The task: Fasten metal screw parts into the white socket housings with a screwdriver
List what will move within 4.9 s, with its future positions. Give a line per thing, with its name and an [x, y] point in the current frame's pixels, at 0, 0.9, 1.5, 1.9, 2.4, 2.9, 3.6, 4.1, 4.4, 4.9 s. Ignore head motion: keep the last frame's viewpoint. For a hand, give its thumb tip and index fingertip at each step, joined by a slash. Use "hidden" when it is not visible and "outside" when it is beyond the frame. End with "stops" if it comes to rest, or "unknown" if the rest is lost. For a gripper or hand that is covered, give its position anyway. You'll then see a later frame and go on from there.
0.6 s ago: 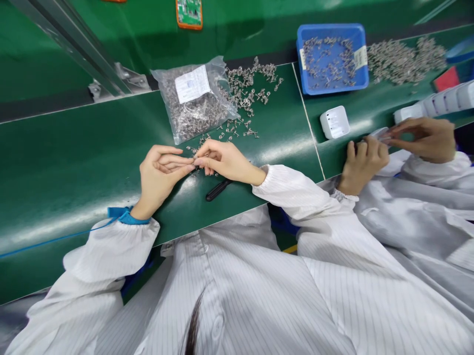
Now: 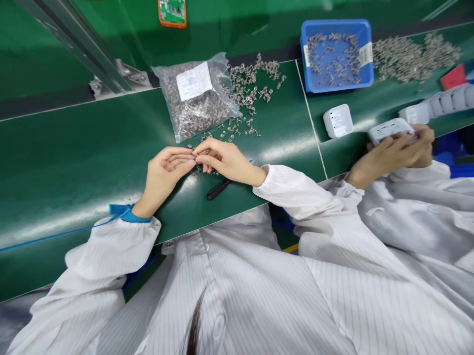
handful of small metal screw parts: [196, 156] [194, 165] [196, 171] [196, 162] [196, 157] [196, 159] stops
left hand: [196, 164]/[189, 153] [192, 167]/[191, 167] [195, 170]/[191, 175] [192, 165]/[191, 163] [179, 158]/[178, 158] [191, 165]/[190, 159] [195, 164]/[184, 150] [191, 158]/[178, 146] [190, 159]/[172, 154] [193, 164]/[172, 152]
right hand: [195, 160]/[196, 157] [195, 166]/[189, 161] [208, 166]/[190, 170] [192, 165]/[188, 158] [199, 157]/[194, 156] [192, 162]/[196, 158] [193, 169]/[197, 161] [197, 158]/[198, 159] [198, 156]/[199, 159] [200, 160]/[197, 166]

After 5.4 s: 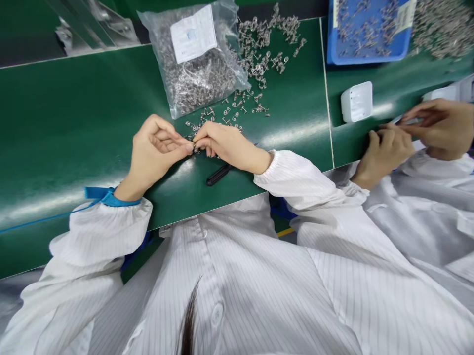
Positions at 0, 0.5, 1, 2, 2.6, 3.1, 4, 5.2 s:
handful of small metal screw parts: [194, 146] [193, 140] [192, 135] [203, 139] [204, 136] [203, 150] [221, 113] hidden
left hand: [195, 151]/[173, 137] [197, 148]/[178, 124] [190, 141]/[186, 134] [195, 149]/[194, 143] [187, 150]/[185, 145] [195, 151]/[189, 137] [200, 153]/[192, 144] [190, 148]/[185, 145]

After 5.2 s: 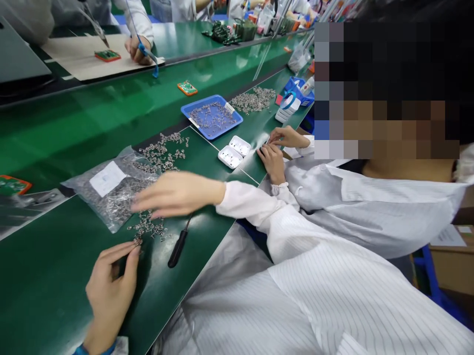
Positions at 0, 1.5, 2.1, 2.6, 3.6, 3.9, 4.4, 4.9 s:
white socket housing: [230, 158] [230, 158] [230, 158] [230, 158] [230, 158] [230, 158] [225, 163] [210, 213]
left hand: [137, 248]/[132, 248] [125, 251]/[116, 228] [122, 250]/[109, 236] [135, 244]/[123, 234] [120, 247]/[116, 243] [127, 246]/[120, 244] [166, 238]/[167, 238] [173, 255]/[165, 240]
right hand: [157, 205]/[138, 198] [239, 78]/[214, 69] [138, 230]/[130, 232] [118, 222]/[125, 219] [169, 228]/[151, 230] [162, 264]/[150, 266] [239, 173]/[232, 163] [211, 231]/[208, 229]

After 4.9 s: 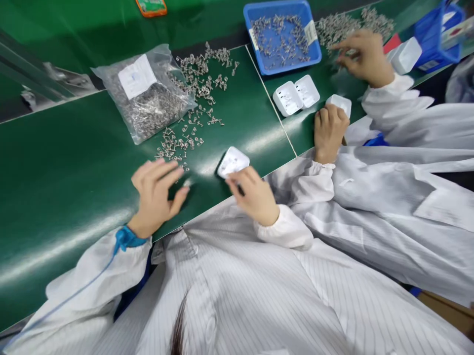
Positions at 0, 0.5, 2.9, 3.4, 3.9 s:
black-handled screwdriver: hidden [229, 181] [236, 170] hidden hidden
white socket housing: [233, 164] [205, 184] [38, 222] hidden hidden
left hand: [187, 187]/[183, 169] [211, 213]/[222, 201] [47, 219]/[8, 241] unknown
right hand: [229, 181]/[226, 178] [261, 143]/[246, 171] [211, 178]/[226, 186] [260, 131]/[260, 149] [290, 117]/[288, 131]

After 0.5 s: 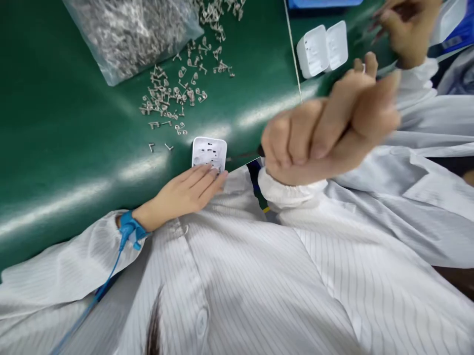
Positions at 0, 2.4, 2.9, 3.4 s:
black-handled screwdriver: [256, 153] [249, 140] hidden hidden
white socket housing: [209, 156] outside hidden hidden
white socket housing: [313, 52] [313, 52] [313, 52] [329, 46]
left hand: [214, 191]/[229, 178] outside unknown
right hand: [353, 81]/[277, 140] [217, 148]/[235, 160] [289, 84]/[280, 114] [326, 69]/[315, 93]

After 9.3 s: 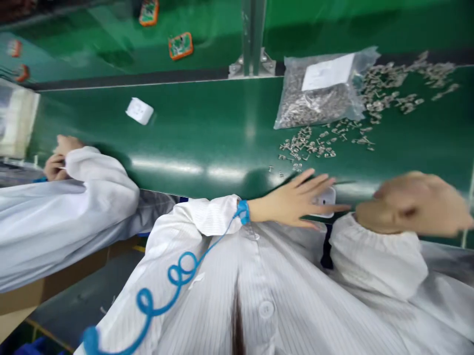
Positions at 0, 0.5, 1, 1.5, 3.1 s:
white socket housing: [324, 200] [174, 107] hidden hidden hidden
white socket housing: hidden outside outside [418, 196] [293, 204]
left hand: [319, 222]/[342, 204] [185, 103]/[170, 100] unknown
right hand: [352, 171]/[344, 190] [332, 176]/[336, 187] [362, 178]/[375, 171] [375, 198]/[376, 203] outside

